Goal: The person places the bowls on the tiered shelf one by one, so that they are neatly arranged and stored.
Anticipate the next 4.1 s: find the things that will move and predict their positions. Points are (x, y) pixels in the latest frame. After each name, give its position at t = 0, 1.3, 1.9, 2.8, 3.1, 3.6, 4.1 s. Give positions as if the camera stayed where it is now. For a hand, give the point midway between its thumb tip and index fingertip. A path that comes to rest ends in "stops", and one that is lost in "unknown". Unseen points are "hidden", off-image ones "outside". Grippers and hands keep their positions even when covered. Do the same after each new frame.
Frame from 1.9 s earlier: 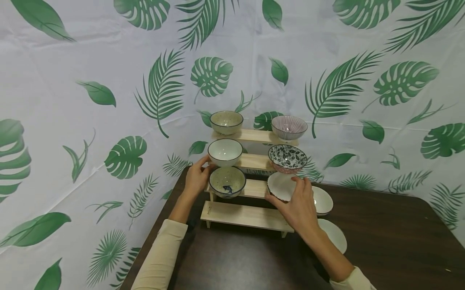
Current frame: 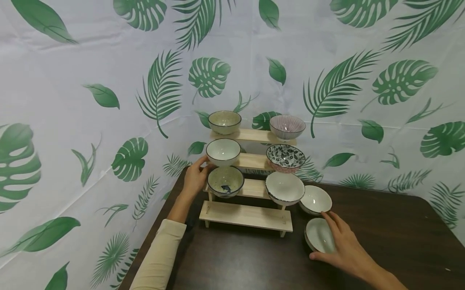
pale green-white bowl with dark rim: (320, 237) (315, 233) (301, 225) (289, 224) (285, 224) (282, 223) (277, 222)
right hand: (318, 231) (313, 229) (301, 220) (290, 224) (286, 226) (283, 226) (278, 224)

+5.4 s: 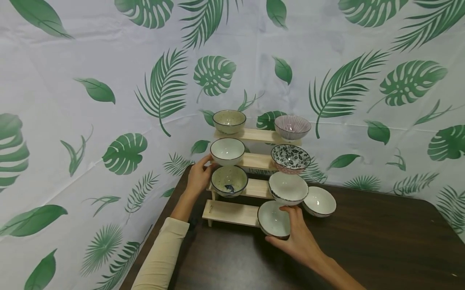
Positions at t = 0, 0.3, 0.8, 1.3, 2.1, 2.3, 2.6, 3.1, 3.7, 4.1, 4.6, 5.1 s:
pale green-white bowl with dark rim: (275, 220) (275, 220) (274, 219) (271, 219) (263, 218) (261, 218) (259, 218) (257, 218) (254, 216) (251, 215) (248, 214) (243, 214)
right hand: (275, 222) (275, 222) (274, 222) (271, 222) (263, 222) (261, 221) (259, 220) (257, 220) (254, 218) (252, 217) (247, 216) (244, 215)

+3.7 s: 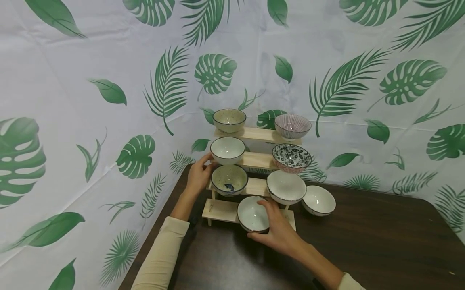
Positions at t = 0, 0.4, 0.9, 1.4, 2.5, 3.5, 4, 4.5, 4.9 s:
pale green-white bowl with dark rim: (254, 214) (252, 214) (248, 212) (244, 212) (238, 212) (226, 211) stops
right hand: (254, 217) (252, 216) (248, 214) (244, 213) (239, 215) (228, 215) (226, 214) (234, 217) (249, 230)

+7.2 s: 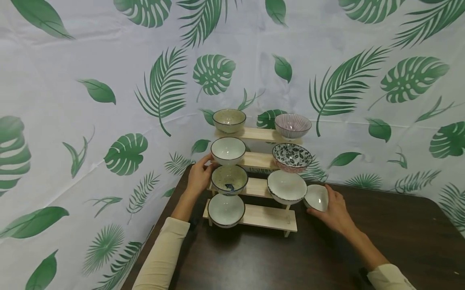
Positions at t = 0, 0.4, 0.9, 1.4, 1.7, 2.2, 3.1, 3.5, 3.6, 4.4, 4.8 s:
white bowl with scalloped brown rim: (318, 198) (320, 199) (326, 201) (326, 205) (326, 207) (327, 211) (313, 222) (306, 223) (304, 223) (292, 222) (290, 221)
right hand: (320, 197) (323, 197) (330, 198) (330, 201) (330, 204) (330, 208) (315, 219) (307, 220) (306, 220) (293, 223) (291, 223)

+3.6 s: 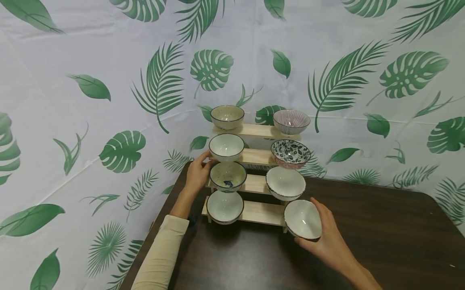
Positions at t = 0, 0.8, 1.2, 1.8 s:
white bowl with scalloped brown rim: (303, 220) (291, 219) (289, 218) hidden
right hand: (304, 216) (292, 219) (290, 219) unknown

